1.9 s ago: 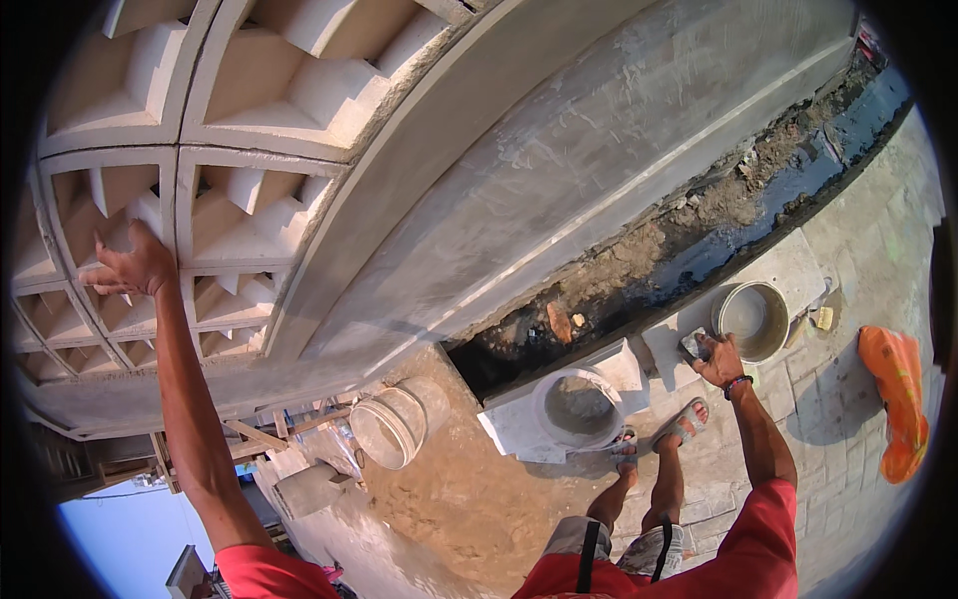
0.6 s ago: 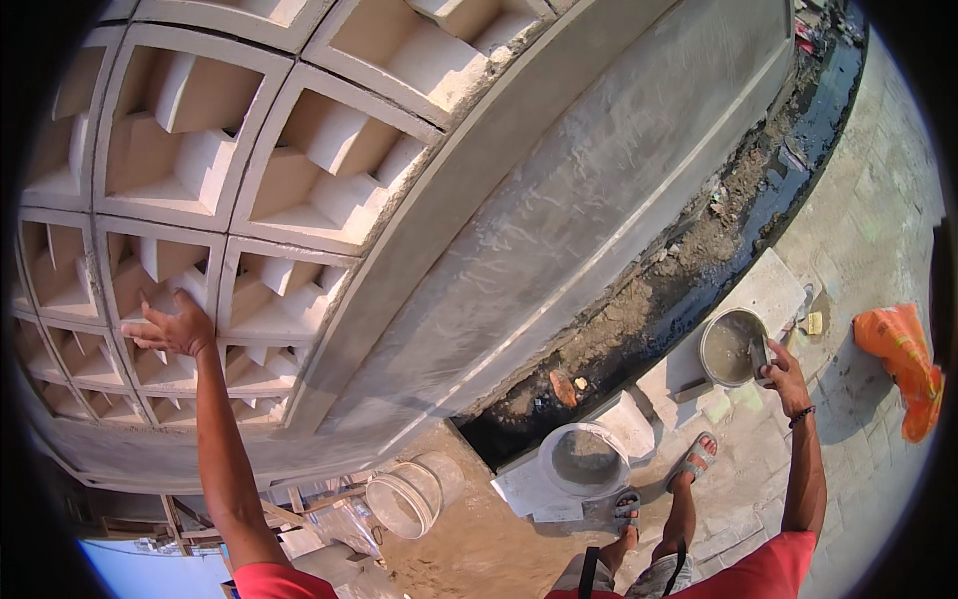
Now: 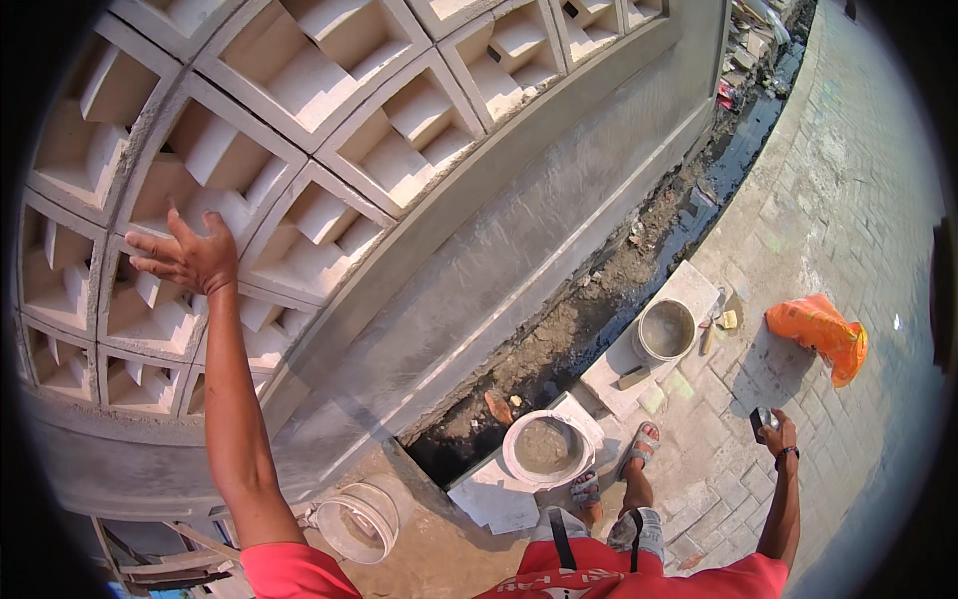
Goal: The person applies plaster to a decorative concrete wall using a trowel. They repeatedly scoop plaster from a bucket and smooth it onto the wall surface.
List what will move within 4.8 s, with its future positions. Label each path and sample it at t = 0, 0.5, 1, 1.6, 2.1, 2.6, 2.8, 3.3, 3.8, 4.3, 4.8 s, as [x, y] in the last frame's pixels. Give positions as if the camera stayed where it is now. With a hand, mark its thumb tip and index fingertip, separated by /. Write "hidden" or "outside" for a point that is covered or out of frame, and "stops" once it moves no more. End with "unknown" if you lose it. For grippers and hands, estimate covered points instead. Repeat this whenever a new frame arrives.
small dark square plastering trowel: [762, 424] [736, 387] [536, 172] [525, 163] [546, 137] [566, 131] [533, 143] [566, 136] [525, 145] [445, 234] [511, 171]
left hand: [212, 207]/[182, 192] [212, 203]/[185, 188] [197, 217]/[165, 204] [191, 222]/[160, 215] [190, 223]/[155, 219] [187, 226]/[152, 223] [190, 222]/[155, 219] [189, 223]/[154, 219] [185, 223]/[151, 216] stops
right hand: [774, 429]/[782, 409] [724, 399]/[743, 374] [514, 185]/[557, 169] [509, 171]/[545, 153] [525, 150]/[562, 134] [540, 143]/[575, 130] [520, 154]/[555, 137] [540, 144]/[572, 130] [515, 157]/[548, 134] [438, 257]/[464, 217] [482, 195]/[523, 167]

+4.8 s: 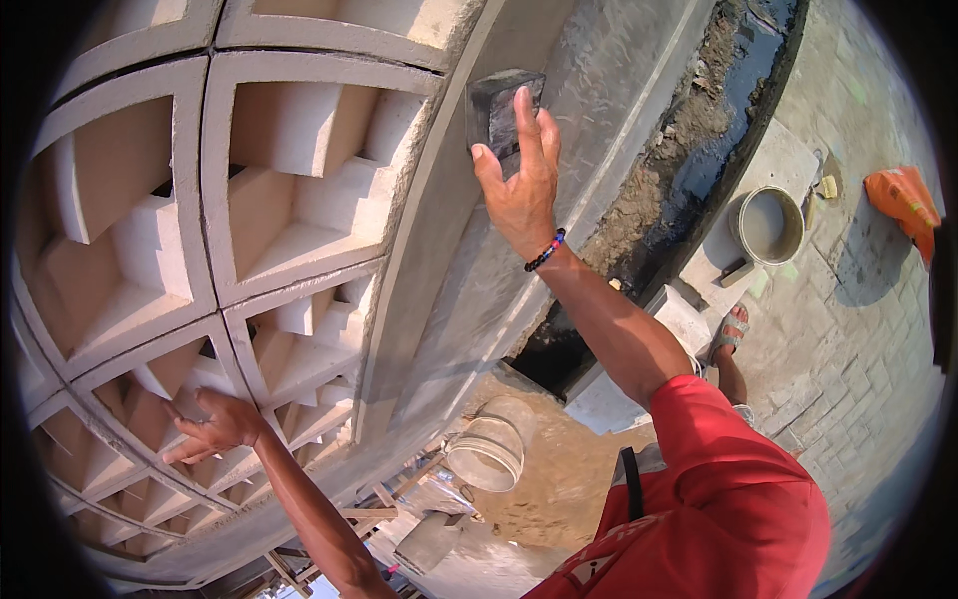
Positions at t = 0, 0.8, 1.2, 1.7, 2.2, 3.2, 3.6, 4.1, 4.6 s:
small dark square plastering trowel: [504, 109] [433, 321] [529, 44] [600, 44] [474, 228] outside [536, 152] outside [539, 24]
right hand: [476, 161]/[520, 98] [439, 334]/[454, 282] [489, 94]/[544, 32] [577, 71]/[623, 29] [476, 241]/[511, 179] outside [523, 176]/[559, 115] outside [518, 53]/[555, 0]

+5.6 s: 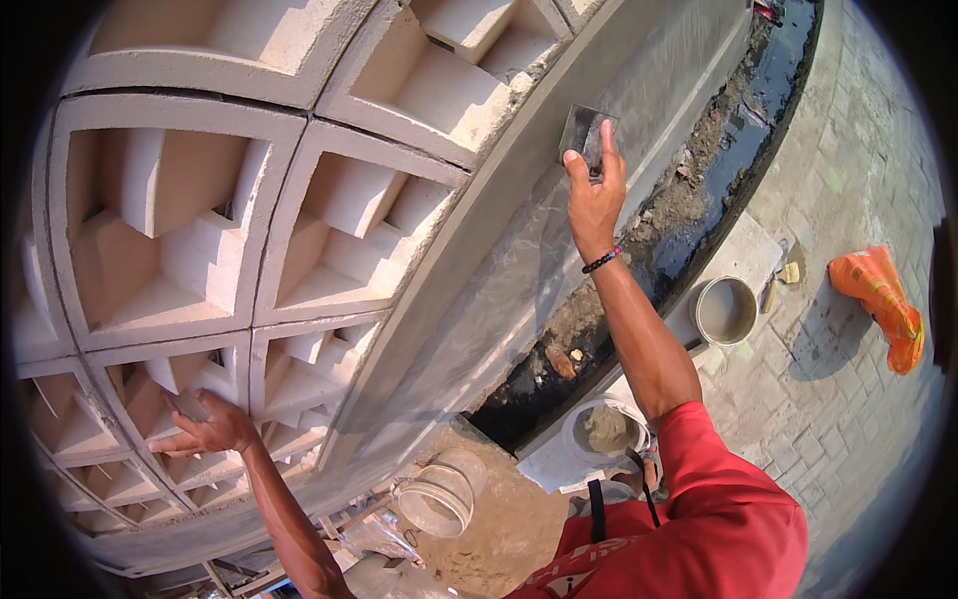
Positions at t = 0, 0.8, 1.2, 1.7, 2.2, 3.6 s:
small dark square plastering trowel: [588, 139] [514, 202] [630, 25] [524, 195] [589, 101] [394, 347]
left hand: [194, 389]/[166, 399] [194, 383]/[165, 385] [187, 393]/[159, 397] [187, 392]/[165, 407] [190, 386]/[162, 397] [182, 352]/[143, 356]
right hand: [568, 151]/[608, 114] [483, 232]/[526, 187] [614, 38]/[652, 18] [505, 217]/[542, 177] [568, 114]/[612, 86] [393, 351]/[407, 331]

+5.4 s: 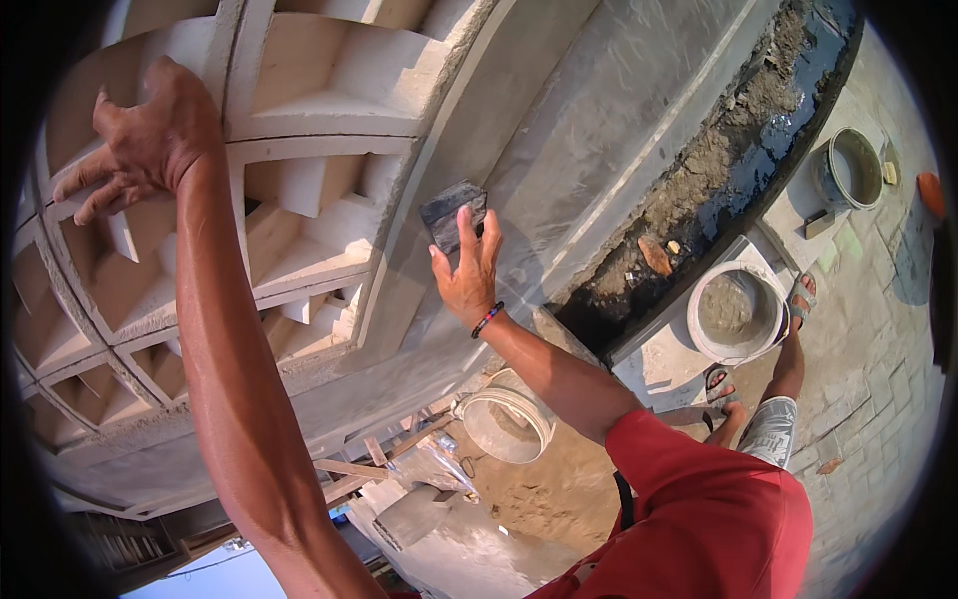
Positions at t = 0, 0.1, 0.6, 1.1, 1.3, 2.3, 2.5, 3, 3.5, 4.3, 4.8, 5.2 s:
small dark square plastering trowel: [454, 216] [410, 255] [427, 253] [722, 300] [762, 309] [835, 164] [833, 160] [706, 128] [595, 43] [582, 53] [558, 106] [527, 151]
right hand: [437, 248]/[462, 205] [409, 273]/[426, 226] [430, 277]/[449, 228] [746, 286]/[723, 291] [789, 305]/[763, 295] [827, 161]/[829, 168] [854, 153]/[834, 156] [739, 97]/[699, 112] [622, 19]/[588, 39] [612, 32]/[579, 45] [582, 77]/[557, 86] [551, 123]/[525, 141]

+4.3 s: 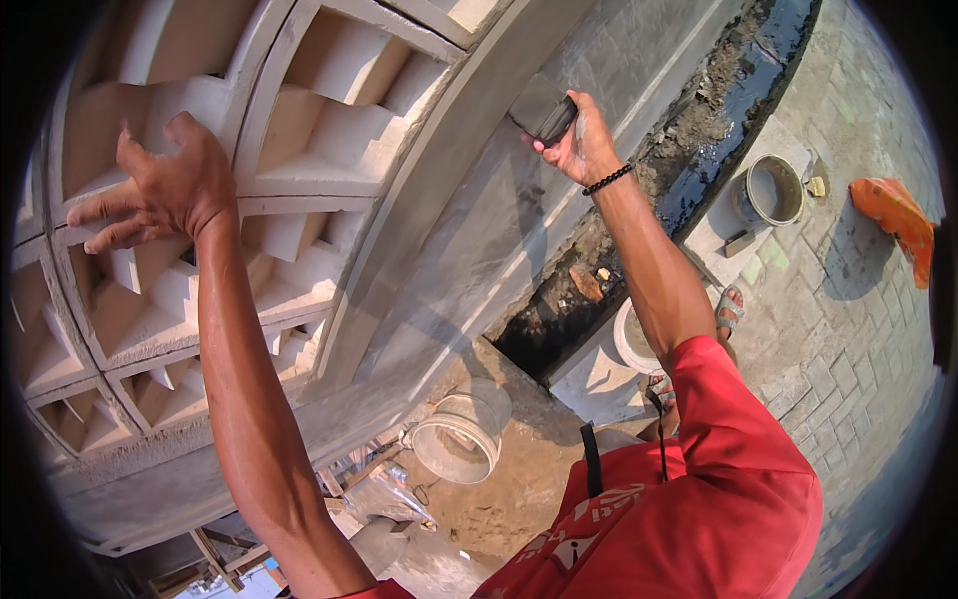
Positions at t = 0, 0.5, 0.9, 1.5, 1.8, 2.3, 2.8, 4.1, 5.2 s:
small dark square plastering trowel: [542, 111] [516, 155] [487, 192] [446, 257] [574, 106] [549, 98] [556, 108] [545, 66] [488, 145]
left hand: [172, 121]/[128, 122] [172, 119]/[126, 121] [173, 115]/[124, 118] [171, 114]/[123, 120] [166, 125]/[122, 129] [166, 131]/[122, 135] [162, 134]/[118, 143] [156, 130]/[112, 137] [160, 112]/[114, 121]
right hand: [570, 94]/[540, 103] [540, 131]/[517, 136] [509, 170]/[486, 184] [477, 226]/[462, 240] [603, 90]/[573, 100] [575, 77]/[551, 91] [550, 114]/[573, 105] [521, 90]/[566, 59] [461, 175]/[510, 131]

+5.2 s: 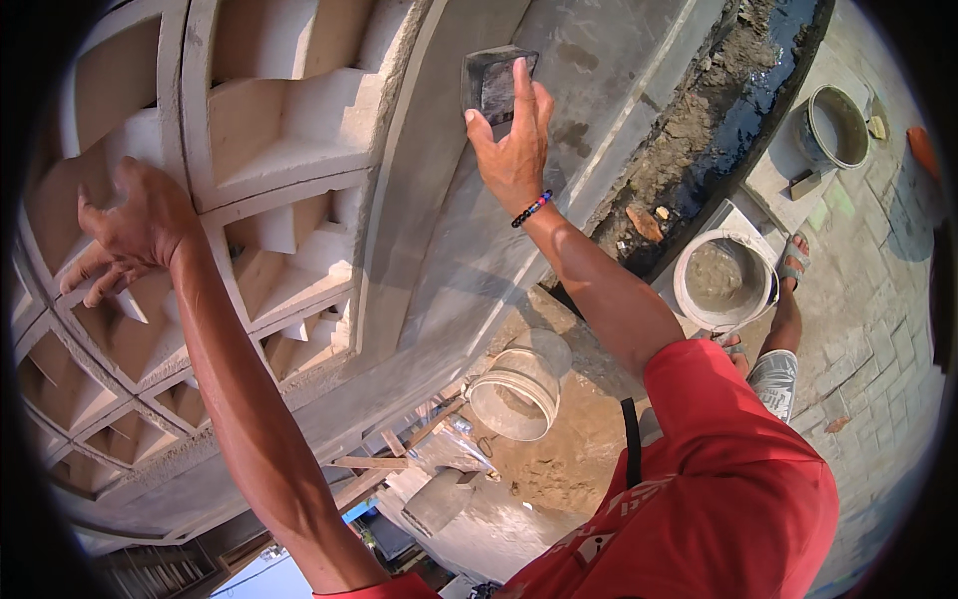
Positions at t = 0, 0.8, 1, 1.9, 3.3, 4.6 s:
small dark square plastering trowel: [497, 85] [409, 274] [494, 122] [485, 201] [569, 60] [465, 171]
left hand: [124, 154]/[88, 178] [116, 154]/[81, 187] [117, 157]/[81, 180] [128, 139]/[88, 165] [129, 142]/[89, 170] [105, 170]/[71, 205]
right hand: [472, 123]/[520, 66] [412, 301]/[426, 251] [463, 173]/[515, 117] [509, 171]/[481, 194] [572, 55]/[578, 47] [438, 220]/[484, 165]

